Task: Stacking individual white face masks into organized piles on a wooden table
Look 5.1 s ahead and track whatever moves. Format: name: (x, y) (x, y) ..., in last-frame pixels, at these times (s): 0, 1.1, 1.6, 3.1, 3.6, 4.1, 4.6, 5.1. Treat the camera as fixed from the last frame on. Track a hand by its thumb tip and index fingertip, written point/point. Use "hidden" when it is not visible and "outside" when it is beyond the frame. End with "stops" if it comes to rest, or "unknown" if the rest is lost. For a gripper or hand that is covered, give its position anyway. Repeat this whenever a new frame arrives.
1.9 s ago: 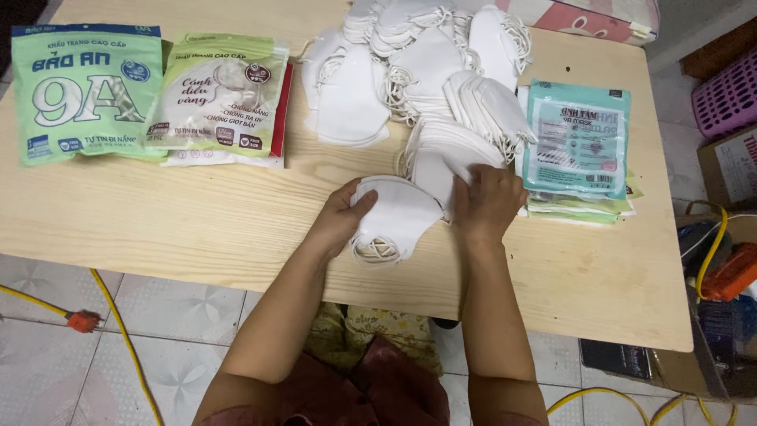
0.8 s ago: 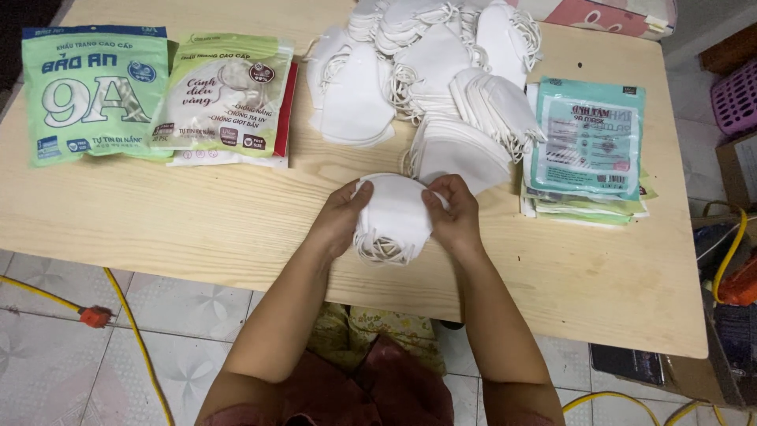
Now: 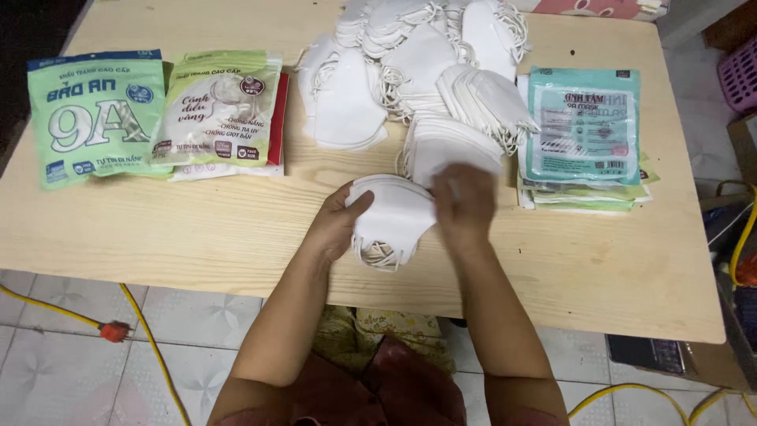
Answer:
white face mask: (452, 154) (393, 214) hidden hidden hidden hidden hidden hidden
white face mask: hidden hidden hidden (449, 160) (453, 161) (406, 196) hidden hidden
left hand: (373, 192)/(375, 182) (361, 181)/(374, 181) (378, 196)/(379, 183) (376, 195)/(376, 183) (377, 196)/(377, 182) (365, 184)/(376, 182) (376, 195)/(376, 182) (376, 195)/(376, 183)
right hand: (433, 179)/(436, 180) (423, 197)/(427, 189) (465, 174)/(481, 166) (461, 169)/(473, 162) (480, 169)/(491, 167) (438, 188)/(450, 172) (476, 172)/(496, 158) (507, 168)/(517, 164)

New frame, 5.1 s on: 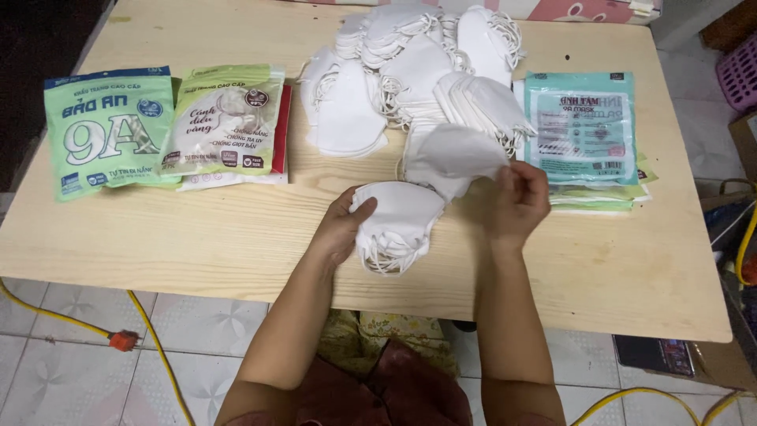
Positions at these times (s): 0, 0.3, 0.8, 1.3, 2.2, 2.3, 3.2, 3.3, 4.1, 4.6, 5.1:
stack of white face masks: (396, 222) (395, 225) (377, 252) (380, 236) (392, 248) (393, 250) (387, 215) (388, 213) (351, 218) (354, 220) (358, 221)
white face mask: (458, 159) (397, 214) hidden hidden hidden hidden hidden hidden hidden hidden hidden
left hand: (376, 199)/(376, 188) (360, 179)/(378, 178) (361, 227)/(353, 195) (335, 232)/(347, 213) (338, 236)/(354, 210) (348, 227)/(364, 211) (382, 211)/(384, 191) (384, 209)/(384, 186) (329, 152)/(364, 177) (341, 156)/(361, 182) (343, 154)/(367, 176)
right hand: (503, 170)/(513, 166) (439, 197)/(439, 186) (414, 260)/(401, 217) (394, 264)/(404, 228) (389, 267)/(400, 239) (398, 261)/(407, 239) (412, 220)/(420, 164) (405, 215)/(408, 189) (358, 234)/(362, 208) (377, 211)/(365, 203) (375, 214)/(368, 195)

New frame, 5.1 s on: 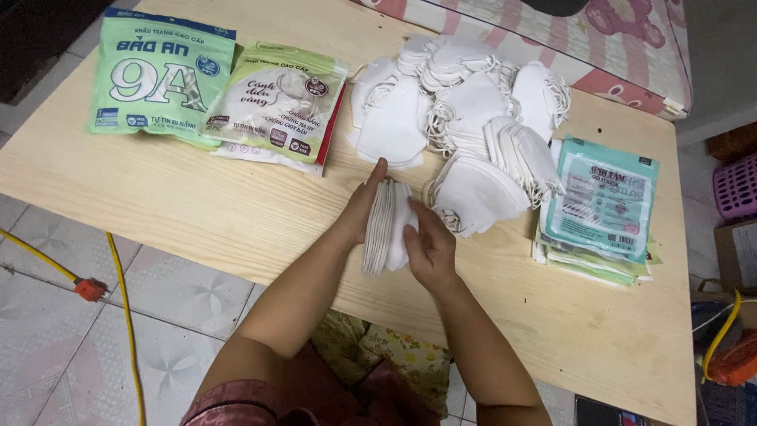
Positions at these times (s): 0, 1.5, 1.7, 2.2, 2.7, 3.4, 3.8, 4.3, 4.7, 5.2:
right hand: (410, 225)/(408, 205) (412, 226)/(405, 209) (405, 225)/(412, 201) (385, 241)/(395, 214) (381, 246)/(394, 213) (392, 235)/(403, 212) (401, 233)/(403, 211) (412, 228)/(407, 206) (388, 236)/(401, 212) (391, 238)/(399, 214)

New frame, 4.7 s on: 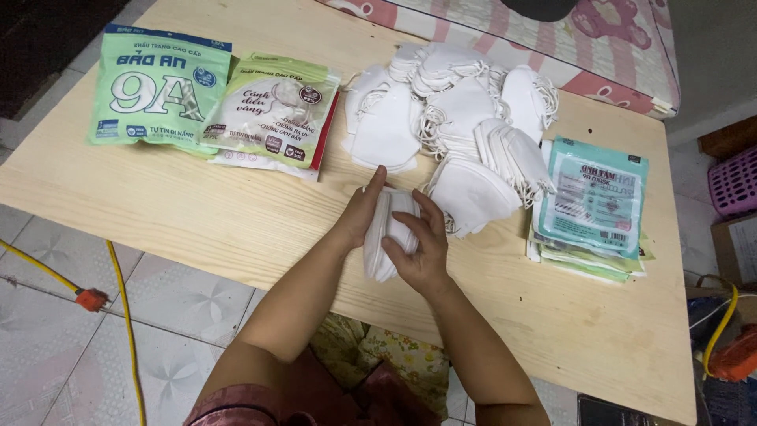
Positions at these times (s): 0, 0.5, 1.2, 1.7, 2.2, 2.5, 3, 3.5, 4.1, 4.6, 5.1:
stack of white face masks: (388, 233) (388, 234) (394, 225) (486, 189) (420, 242) (409, 286) (400, 265) (370, 235) (354, 239) (262, 282) (426, 351)
teal plastic mask pouch: (591, 196) (591, 196) (591, 196) (591, 196) (591, 196) (591, 196) (591, 196) (592, 198) (588, 223) (362, 261) (360, 267)
left hand: (385, 165)/(394, 192) (385, 166)/(394, 193) (377, 166)/(385, 181) (402, 201)/(398, 183) (411, 266)/(414, 231) (399, 302)/(407, 264) (394, 273)/(391, 272) (375, 250)/(369, 271) (367, 246)/(363, 266) (269, 304)/(268, 346) (391, 370)/(394, 335)
right hand: (383, 237)/(395, 213) (385, 239)/(392, 215) (398, 230)/(431, 184) (483, 210)/(512, 196) (445, 269)/(471, 240) (417, 304)/(441, 256) (456, 270)/(452, 284) (597, 252)/(599, 237) (554, 270)/(561, 258) (325, 286)/(319, 253) (440, 334)/(436, 306)

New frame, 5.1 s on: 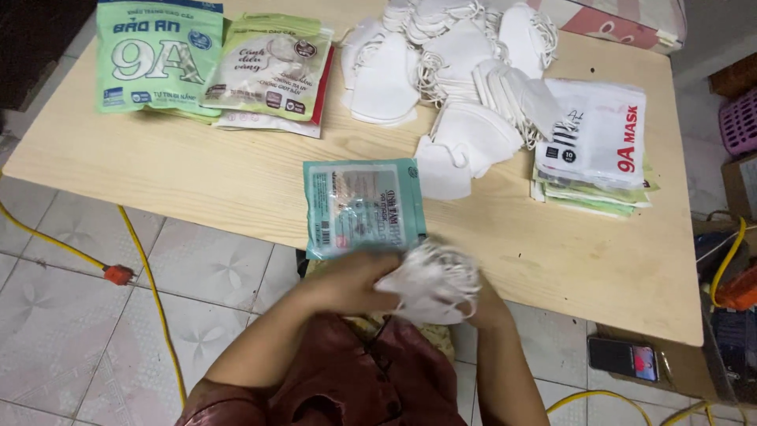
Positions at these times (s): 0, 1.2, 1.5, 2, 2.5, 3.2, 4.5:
stack of white face masks: (433, 283) (405, 238) (397, 237) (402, 239) (397, 252) (362, 221) hidden
teal plastic mask pouch: (364, 208) (345, 214) (325, 206) (328, 216) (334, 213) (353, 219) (359, 221)
left hand: (400, 300)/(402, 271) (381, 230)/(379, 214) (359, 216)/(357, 205) (365, 230)/(364, 217) (369, 227)/(369, 215) (396, 244)/(396, 229) (391, 305)/(379, 235)
right hand: (446, 267)/(440, 244) (408, 247)/(408, 227) (406, 250)/(403, 233) (398, 249)/(402, 227) (411, 243)/(408, 236) (402, 234)/(400, 231) (359, 229)/(377, 195)

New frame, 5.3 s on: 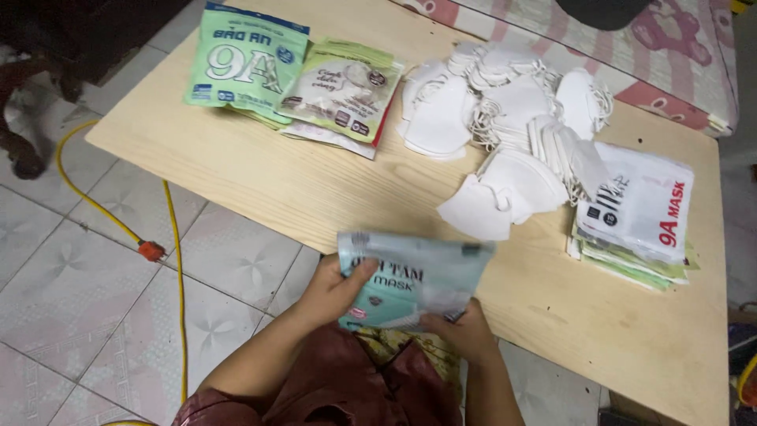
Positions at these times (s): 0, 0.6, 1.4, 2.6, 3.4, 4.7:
teal plastic mask pouch: (410, 282) (340, 182) (249, 64) (269, 52) stops
white face mask: (475, 209) (475, 209) (475, 209) (458, 211) (443, 223) (442, 203)
left hand: (372, 266)/(382, 271) (300, 206)/(306, 185) (223, 109)/(254, 65) (432, 169)/(441, 163) (449, 195)/(453, 183) (432, 176)/(440, 174)
right hand: (422, 319)/(423, 301) (375, 275)/(373, 238) (389, 307)/(383, 284) (460, 217)/(458, 203) (487, 223)/(485, 230) (533, 187)/(536, 183)

